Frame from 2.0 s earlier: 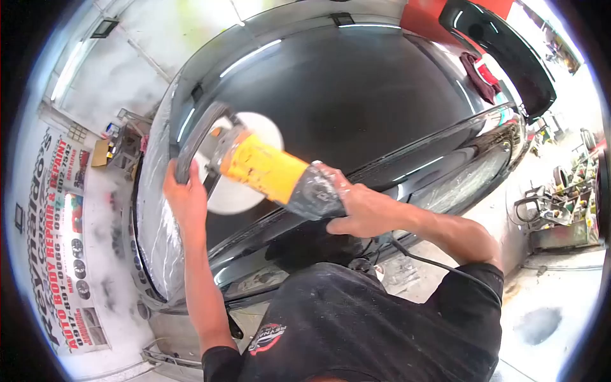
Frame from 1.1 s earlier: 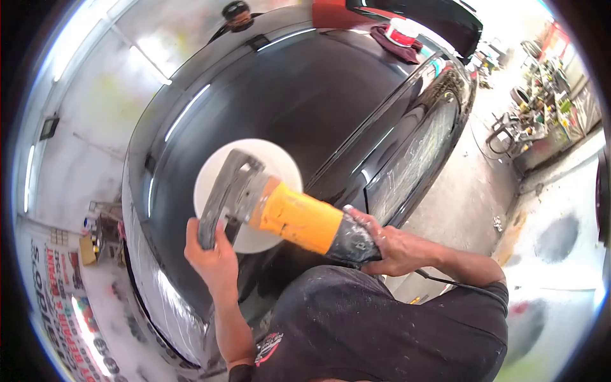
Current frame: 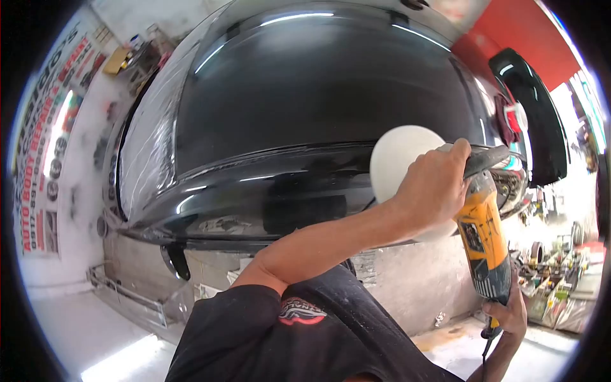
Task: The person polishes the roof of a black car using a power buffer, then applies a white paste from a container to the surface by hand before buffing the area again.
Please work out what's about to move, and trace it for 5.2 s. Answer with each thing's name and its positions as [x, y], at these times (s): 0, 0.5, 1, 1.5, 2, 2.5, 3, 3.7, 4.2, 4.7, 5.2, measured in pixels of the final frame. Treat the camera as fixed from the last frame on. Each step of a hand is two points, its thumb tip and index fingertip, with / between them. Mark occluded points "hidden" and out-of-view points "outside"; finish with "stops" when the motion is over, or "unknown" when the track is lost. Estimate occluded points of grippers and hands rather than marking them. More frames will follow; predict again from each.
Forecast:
yellow power buffer with white pad: [468, 205] [255, 194] [239, 198] [494, 205] [487, 206] [219, 199] [287, 192] [521, 179] [521, 131] [484, 59] [488, 72]
left hand: [466, 178]/[460, 162] [204, 199]/[190, 192] [184, 198]/[173, 206] [495, 182]/[481, 165] [487, 174]/[472, 163] [174, 186]/[158, 185] [211, 165]/[194, 162] [517, 142]/[516, 127] [513, 97]/[510, 87] [472, 34]/[465, 28] [479, 43]/[474, 36]
right hand: [485, 309]/[502, 262] [390, 273]/[368, 183] [353, 278]/[345, 195] [510, 304]/[522, 252] [512, 300]/[522, 247] [341, 260]/[317, 169] [381, 271]/[381, 191] [519, 254]/[527, 224] [529, 203]/[532, 180] [512, 111]/[512, 98] [511, 128]/[518, 119]

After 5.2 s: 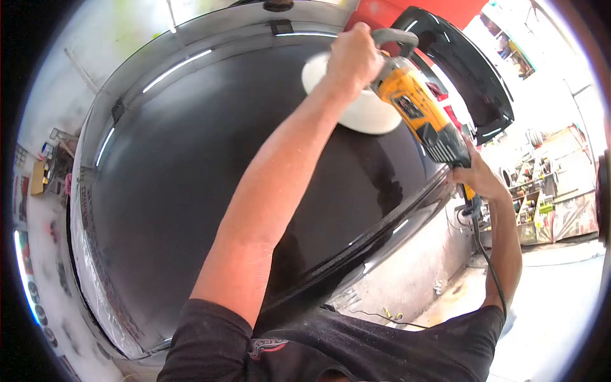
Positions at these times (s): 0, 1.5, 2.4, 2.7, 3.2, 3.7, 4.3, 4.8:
yellow power buffer with white pad: [401, 93] [394, 99] [471, 222] [466, 230] [456, 249] [462, 249] [474, 235] [428, 281]
left hand: [378, 47]/[366, 37] [373, 57]/[353, 53] [475, 190]/[464, 176] [468, 200]/[455, 184] [460, 252]/[449, 232] [467, 249]/[459, 227] [481, 220]/[476, 205] [434, 328]/[426, 309]
right hand: [451, 176]/[458, 138] [457, 186]/[461, 141] [482, 303]/[495, 268] [472, 306]/[486, 269] [461, 325]/[477, 281] [460, 321]/[476, 283] [470, 311]/[484, 274] [439, 347]/[458, 302]

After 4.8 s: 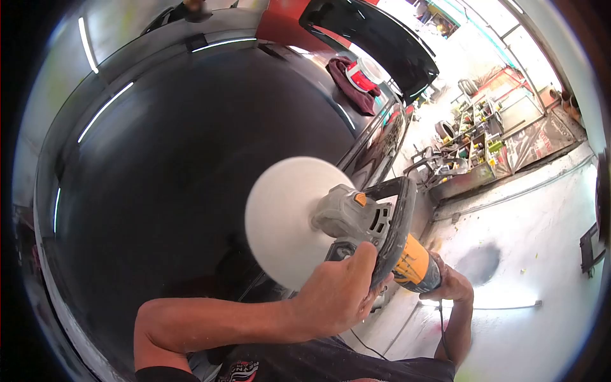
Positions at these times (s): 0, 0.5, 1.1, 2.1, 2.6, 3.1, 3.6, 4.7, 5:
yellow power buffer with white pad: [377, 237] [419, 190] [370, 236] [339, 92] [287, 74] [235, 76] [351, 104] [54, 230] [99, 142]
left hand: [391, 278]/[373, 260] [418, 171]/[408, 157] [378, 280]/[360, 261] [306, 60]/[295, 60] [248, 49]/[236, 59] [190, 59]/[184, 70] [321, 78]/[303, 84] [37, 258]/[37, 263] [67, 155]/[63, 163]
right hand: [422, 300]/[423, 251] [440, 262]/[442, 228] [420, 303]/[421, 251] [414, 156]/[414, 120] [380, 120]/[371, 80] [356, 112]/[332, 64] [431, 165]/[427, 118] [101, 189]/[81, 146] [194, 119]/[167, 85]

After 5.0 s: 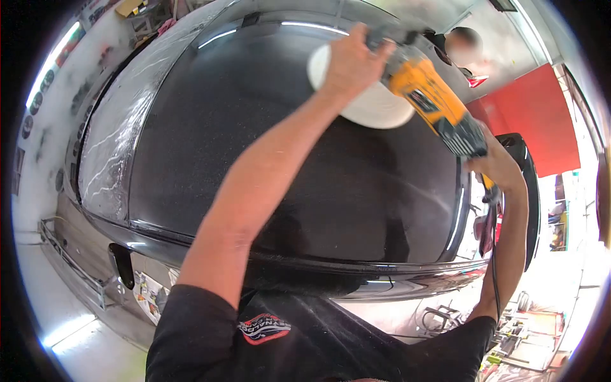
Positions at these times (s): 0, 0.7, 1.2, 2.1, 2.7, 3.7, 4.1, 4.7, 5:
yellow power buffer with white pad: [415, 84] [478, 154] [291, 30] [478, 188] [468, 193] [130, 100] [194, 18] [177, 36] [128, 96]
left hand: [393, 49]/[373, 40] [479, 120]/[466, 113] [240, 17]/[235, 18] [479, 170]/[466, 155] [464, 173]/[451, 163] [100, 116]/[101, 118] [166, 20]/[166, 20] [147, 40]/[149, 42] [103, 107]/[110, 105]
right hand: [470, 167]/[466, 124] [500, 229]/[507, 193] [394, 82]/[388, 33] [491, 261]/[502, 221] [494, 267]/[506, 226] [222, 112]/[206, 52] [248, 23]/outside [237, 37]/[244, 1] [198, 94]/[178, 45]

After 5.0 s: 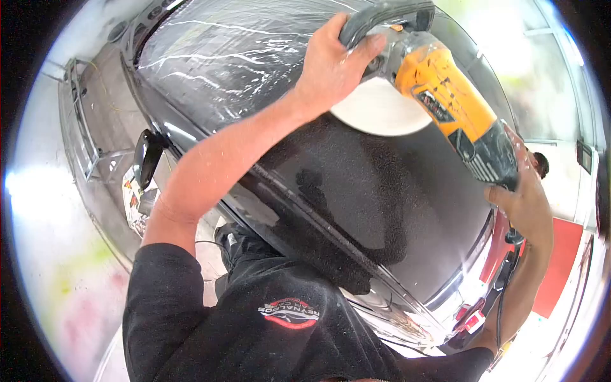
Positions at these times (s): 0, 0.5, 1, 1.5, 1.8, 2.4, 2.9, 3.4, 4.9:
yellow power buffer with white pad: [430, 81] [364, 175] [431, 263] [413, 282] [407, 277] [479, 152] [486, 71] [467, 130] [491, 134]
left hand: [384, 40]/[372, 37] [279, 148]/[264, 146] [405, 278]/[393, 248] [364, 303]/[348, 272] [346, 305]/[328, 269] [452, 103]/[434, 93] [471, 30]/[462, 20] [419, 78]/[406, 69] [482, 94]/[472, 80]
right hand: [495, 194]/[504, 126] [449, 264]/[466, 192] [458, 328]/[489, 281] [445, 347]/[481, 296] [441, 354]/[481, 299] [496, 277]/[527, 213] [519, 163]/[530, 128] [480, 245]/[513, 189] [506, 243]/[523, 194]

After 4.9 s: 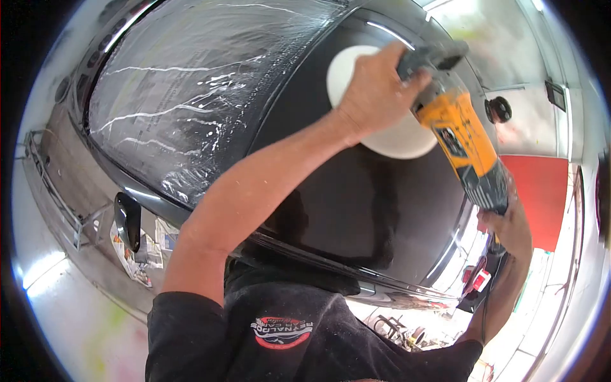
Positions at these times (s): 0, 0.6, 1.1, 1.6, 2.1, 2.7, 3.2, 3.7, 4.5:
yellow power buffer with white pad: [446, 117] [459, 119] [401, 89] [417, 35] [409, 52] [355, 203] [403, 90] [494, 192] [466, 110]
left hand: [426, 78]/[411, 64] [446, 80]/[431, 72] [355, 60]/[338, 50] outside [370, 15]/[367, 9] [303, 254]/[275, 245] [348, 54]/[332, 48] [503, 169]/[500, 151] [454, 59]/[437, 33]
right hand: [484, 221]/[495, 166] [495, 211]/[500, 166] [474, 194]/[477, 128] [473, 122]/[475, 77] [468, 148]/[472, 95] [434, 280]/[446, 217] [451, 196]/[463, 132] [478, 259]/[496, 229] [464, 198]/[478, 158]

